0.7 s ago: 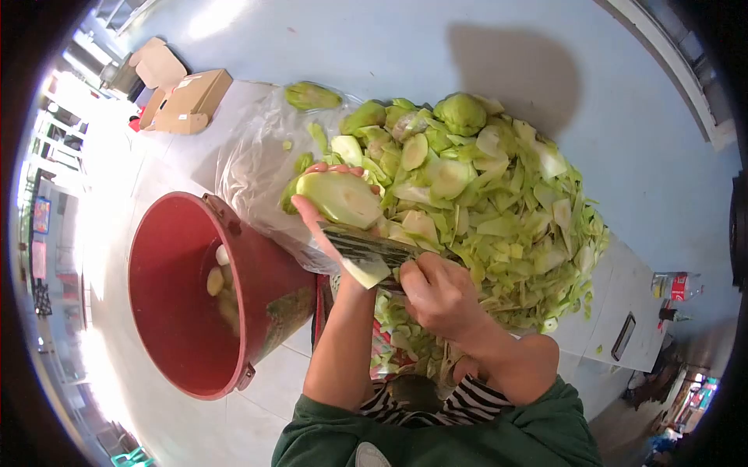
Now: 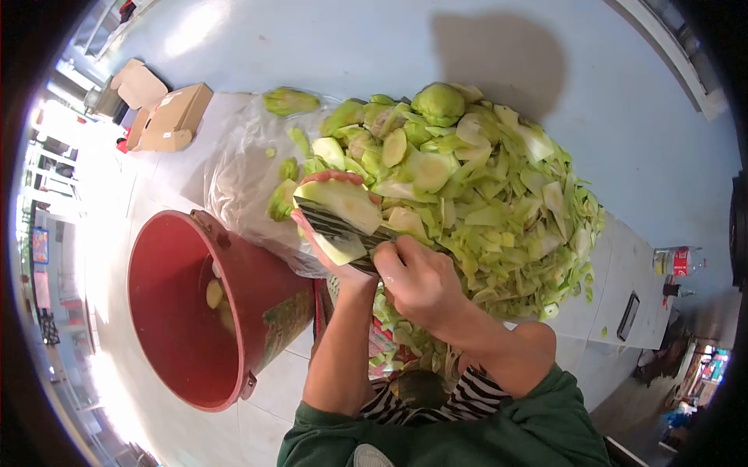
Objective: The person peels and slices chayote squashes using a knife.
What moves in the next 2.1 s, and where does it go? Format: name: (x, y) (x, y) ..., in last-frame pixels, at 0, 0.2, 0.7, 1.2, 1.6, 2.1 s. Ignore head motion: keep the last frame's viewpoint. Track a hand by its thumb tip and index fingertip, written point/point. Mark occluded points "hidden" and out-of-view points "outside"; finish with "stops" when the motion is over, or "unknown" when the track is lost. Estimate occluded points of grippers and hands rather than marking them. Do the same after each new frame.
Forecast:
large dark-bladed knife: (345, 231) (344, 227) (378, 207) (362, 202) (414, 194) (417, 200)
peeled pale green chayote: (339, 210) (342, 208) (348, 205) (352, 190) (353, 190) (344, 194)
left hand: (288, 211)/(324, 178) (298, 206)/(328, 176) (311, 184)/(348, 168) (319, 181)/(345, 161) (316, 174)/(346, 158) (293, 172)/(348, 156)
right hand: (385, 269)/(387, 257) (383, 270)/(384, 256) (400, 234)/(408, 217) (391, 238)/(397, 224) (423, 222)/(422, 189) (428, 222)/(427, 208)

